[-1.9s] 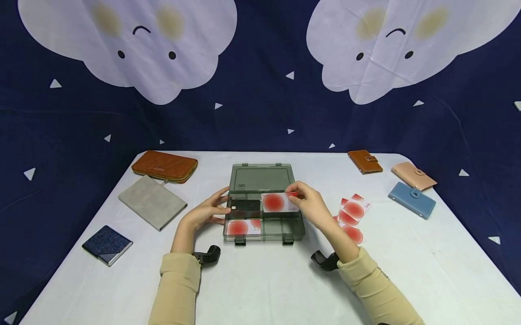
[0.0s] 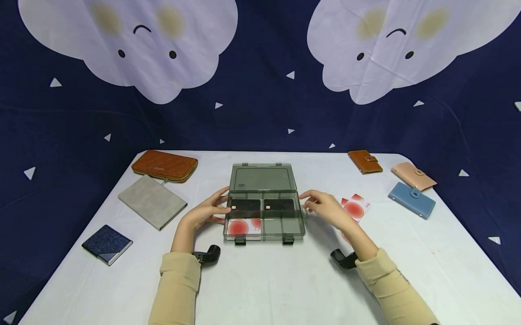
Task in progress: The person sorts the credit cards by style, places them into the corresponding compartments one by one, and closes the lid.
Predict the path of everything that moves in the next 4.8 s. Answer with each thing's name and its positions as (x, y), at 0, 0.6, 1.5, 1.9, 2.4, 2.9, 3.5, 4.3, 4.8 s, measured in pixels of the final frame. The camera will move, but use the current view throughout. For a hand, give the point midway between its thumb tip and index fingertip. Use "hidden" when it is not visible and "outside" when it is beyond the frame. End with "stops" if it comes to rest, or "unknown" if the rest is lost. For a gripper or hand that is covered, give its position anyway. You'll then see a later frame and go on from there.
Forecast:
white card with red circles: (356, 207) (354, 206) (353, 204) (337, 197) (302, 199) (283, 224) stops
right hand: (304, 201) (354, 207) (358, 203) (344, 189) (309, 191) (290, 216) (291, 222) (328, 211) (342, 224)

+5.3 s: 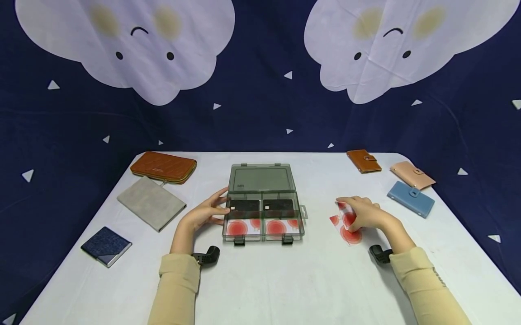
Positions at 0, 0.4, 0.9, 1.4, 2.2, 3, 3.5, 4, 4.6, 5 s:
white card with red circles: (347, 214) (346, 211) (330, 197) (297, 204) (281, 225) stops
white card with red circles: (348, 231) (348, 231) (348, 231) (348, 231) (348, 231) (348, 231) (348, 231) (342, 225) (339, 215) (328, 205)
right hand: (344, 216) (342, 209) (334, 187) (303, 198) (287, 219) (320, 207) (340, 220) (340, 225) (333, 208) (329, 191)

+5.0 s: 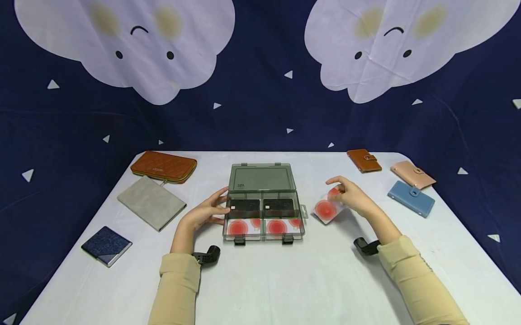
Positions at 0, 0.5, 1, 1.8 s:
white card with red circles: (329, 205) (299, 201) (283, 223) (282, 226)
right hand: (330, 190) (305, 194) (287, 215) (292, 181)

